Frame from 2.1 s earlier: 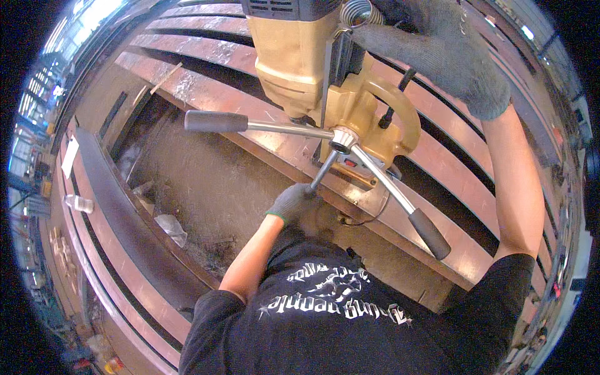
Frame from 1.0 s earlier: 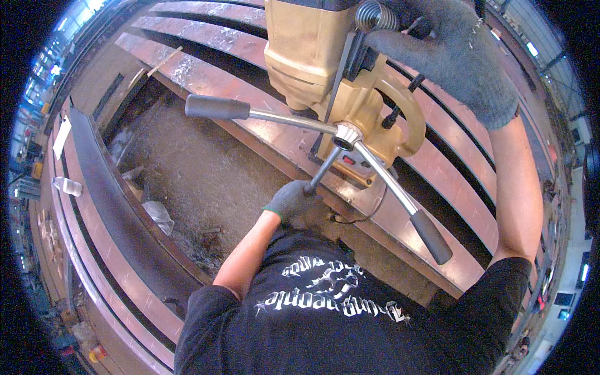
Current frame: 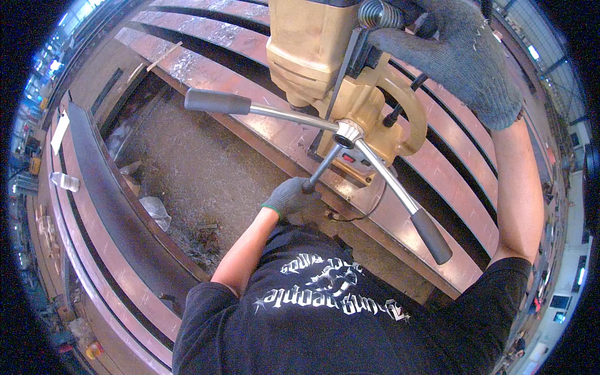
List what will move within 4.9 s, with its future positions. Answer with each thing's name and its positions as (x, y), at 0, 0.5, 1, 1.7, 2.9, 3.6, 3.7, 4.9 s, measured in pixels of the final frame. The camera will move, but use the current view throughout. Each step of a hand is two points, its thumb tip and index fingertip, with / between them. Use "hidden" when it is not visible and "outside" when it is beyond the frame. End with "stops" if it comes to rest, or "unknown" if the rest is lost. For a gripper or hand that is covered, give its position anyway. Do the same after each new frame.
three-spoke feed handle of yellow magnetic drill: (348, 134) (345, 133) (338, 130) (317, 129) (363, 134) (300, 126) (298, 126) (285, 125)
small ribbed metal cylinder: (379, 15) (399, 6) (441, 33) (484, 156) (483, 238) (474, 223) (473, 224) (469, 218)
left hand: (318, 196)/(309, 192) (318, 196)/(308, 194) (322, 199)/(317, 198) (278, 166)/(268, 162) (446, 259)/(437, 268) (263, 164)/(262, 161) (246, 152)/(247, 148) (299, 186)/(301, 178)
right hand: (378, 36)/(373, 6) (393, 24)/outside (422, 55)/(435, 19) (477, 162)/(487, 142) (481, 238)/(486, 233) (472, 222)/(478, 217) stops

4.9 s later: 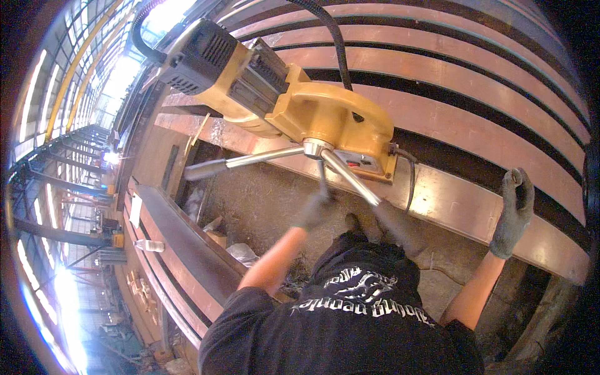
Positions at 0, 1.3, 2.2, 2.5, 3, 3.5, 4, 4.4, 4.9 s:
three-spoke feed handle of yellow magnetic drill: (316, 148) (337, 138) (320, 148) stops
small ribbed metal cylinder: (514, 177) (531, 186) (485, 204) (481, 205) (478, 210) (478, 210) (475, 255) (415, 350) outside
left hand: (340, 198)/(342, 190) (309, 188)/(307, 185) (396, 231)/(397, 239) (394, 232)/(400, 239) (381, 218)/(407, 219) (396, 235)/(410, 210) (394, 242)/(408, 228) (400, 239)/(415, 232) (404, 232)/(415, 227)
right hand: (514, 181)/(520, 173) (527, 186)/(533, 176) (478, 205)/(489, 201) (474, 206)/(485, 203) (472, 211)/(485, 206) (472, 211)/(482, 206) (469, 256)/(481, 259) (419, 346)/(419, 355) (333, 374)/outside

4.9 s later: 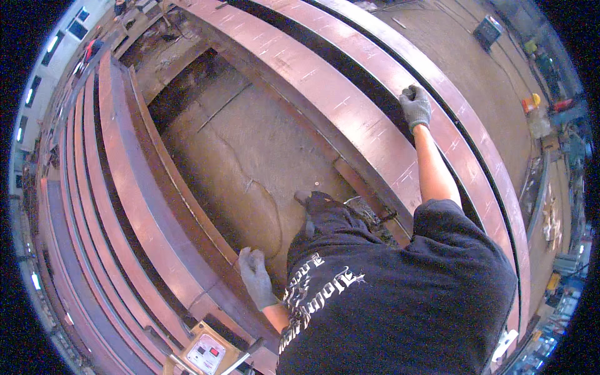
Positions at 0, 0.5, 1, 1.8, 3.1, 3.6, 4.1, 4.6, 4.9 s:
three-spoke feed handle of yellow magnetic drill: (223, 371) (223, 371) (223, 371) (223, 371) (205, 367) (210, 373) (197, 350) (200, 361) (204, 358)
small ribbed metal cylinder: (409, 93) (409, 112) (411, 121) hidden hidden hidden hidden hidden hidden
left hand: (258, 255)/(248, 250) (259, 242)/(248, 235) (261, 243)/(248, 237) (271, 265)/(264, 266) outside outside outside outside outside
right hand: (400, 93)/(409, 88) (407, 108)/(410, 99) (408, 119)/(412, 107) (189, 236)/(165, 220) (222, 335)/(213, 327) (226, 352)/(217, 345) (219, 329)/(224, 319) (226, 340)/(227, 332) (196, 321)/(190, 315)

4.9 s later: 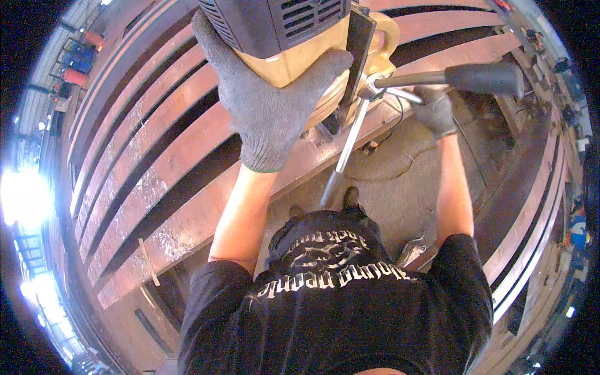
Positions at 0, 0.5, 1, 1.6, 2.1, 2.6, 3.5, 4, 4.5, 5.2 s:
three-spoke feed handle of yellow magnetic drill: (372, 86) (354, 85) (309, 97) (347, 86) (359, 82) (347, 87) (323, 89) (334, 89) (345, 88) (155, 168)
left hand: (337, 49)/outside (282, 31)/outside (282, 125)/(269, 96) (406, 143)/(409, 143) (319, 202)/(310, 183) (322, 144)/(317, 137) (386, 148)/(386, 149) (341, 111)/(341, 48) (256, 122)/(245, 107) (254, 151)/(240, 141)
right hand: (406, 98)/(411, 94) (414, 124)/(425, 122) (416, 69)/(436, 44) (260, 151)/(265, 151) (308, 158)/(312, 158) (400, 162)/(397, 154) (410, 84)/(428, 67) (265, 103)/(257, 114) (247, 119)/(234, 118) (255, 47)/(277, 24)

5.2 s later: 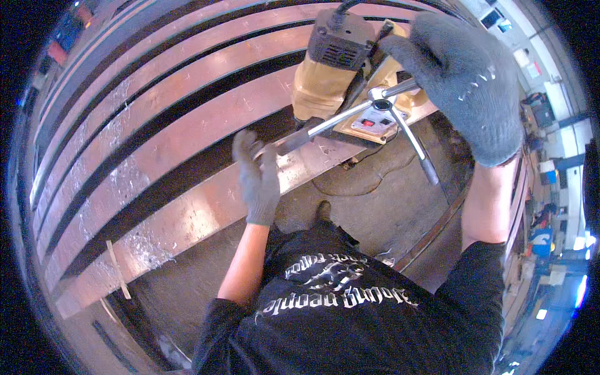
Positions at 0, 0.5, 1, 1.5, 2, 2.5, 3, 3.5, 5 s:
three-spoke feed handle of yellow magnetic drill: (380, 99) (375, 98) (358, 106) (377, 108) (369, 100) (363, 103) (382, 102) (370, 101) (367, 107)
left hand: (273, 146)/(255, 135) (455, 117)/(454, 92) (337, 173)/(336, 170) (336, 150)/(335, 121) (273, 121)/(255, 113) (422, 199)/(418, 197) (353, 209)/(351, 193) (289, 152)/(255, 125) (275, 167)/(261, 148)
right hand: (397, 46)/(419, 40) (430, 165)/(431, 166) (440, 180)/(444, 178) (370, 160)/(373, 159) (369, 160)/(377, 165) (335, 63)/(334, 47) (257, 133)/(264, 132) (461, 170)/(446, 174) (379, 169)/(378, 177)

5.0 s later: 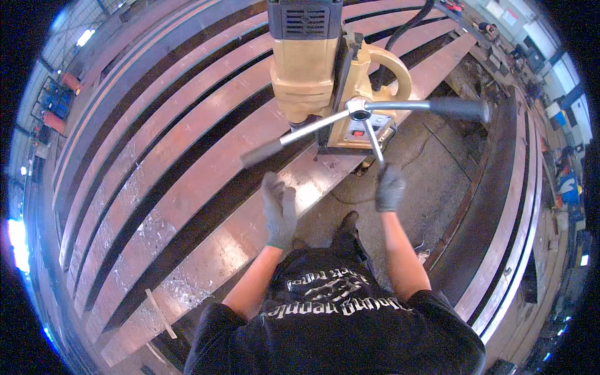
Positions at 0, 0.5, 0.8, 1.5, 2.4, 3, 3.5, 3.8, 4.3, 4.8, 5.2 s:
three-spoke feed handle of yellow magnetic drill: (359, 110) (356, 106) (358, 105) (377, 102) (366, 104) (364, 103) (365, 114) (361, 108) (361, 105) (354, 106) (349, 107)
left hand: (287, 189)/(270, 175) (302, 161)/(293, 158) (401, 172)/(400, 171) (373, 224)/(376, 215) (305, 154)/(302, 158) (343, 90)/(305, 77) (363, 179)/(360, 175) (362, 178)/(370, 169) (349, 77)/(319, 46) (429, 181)/(426, 178) (263, 94)/(265, 91)
right hand: (386, 166)/(387, 174) (422, 148)/(421, 161) (411, 71)/(418, 72) (322, 184)/(325, 181) (393, 164)/(389, 156) (441, 144)/(447, 137) (385, 240)/(387, 230) (439, 140)/(452, 130) (297, 153)/(294, 156) (335, 55)/(263, 54) (324, 170)/(329, 173)

